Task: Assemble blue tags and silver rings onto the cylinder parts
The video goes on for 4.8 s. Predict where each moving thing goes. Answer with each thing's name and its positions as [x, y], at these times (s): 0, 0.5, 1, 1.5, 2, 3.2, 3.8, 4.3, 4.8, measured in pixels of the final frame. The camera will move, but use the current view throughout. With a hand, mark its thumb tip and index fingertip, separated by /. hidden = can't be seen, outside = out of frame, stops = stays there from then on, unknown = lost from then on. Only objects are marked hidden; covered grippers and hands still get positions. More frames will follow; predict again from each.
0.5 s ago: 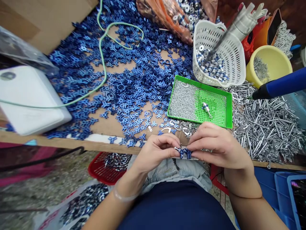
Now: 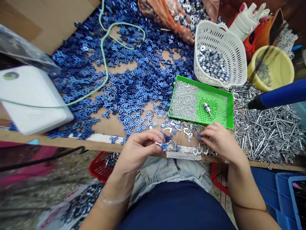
small silver part with blue tags attached: [162, 146] [149, 143] [143, 142] [134, 140] [130, 140] [135, 140] [150, 142] [156, 144] [156, 143]
blue tag: [199, 137] [183, 139] hidden hidden hidden hidden hidden hidden hidden
blue tag: hidden hidden hidden hidden hidden hidden [153, 144] [160, 143] [158, 141]
left hand: [164, 148]/[160, 145] [150, 145]/[146, 142] [144, 143]/[140, 140] [134, 142]/[132, 140] [130, 142]/[128, 140] [134, 143]/[133, 140] [152, 144]/[146, 142] [159, 146]/[157, 144] [158, 142]/[156, 141]
right hand: [202, 138]/[201, 138] [186, 139]/[184, 138] [177, 132]/[172, 125] [167, 116]/[163, 115] [160, 105]/[159, 106] [149, 105]/[150, 103] [155, 146]/[159, 143] [156, 143]/[165, 140] [153, 140]/[163, 138]

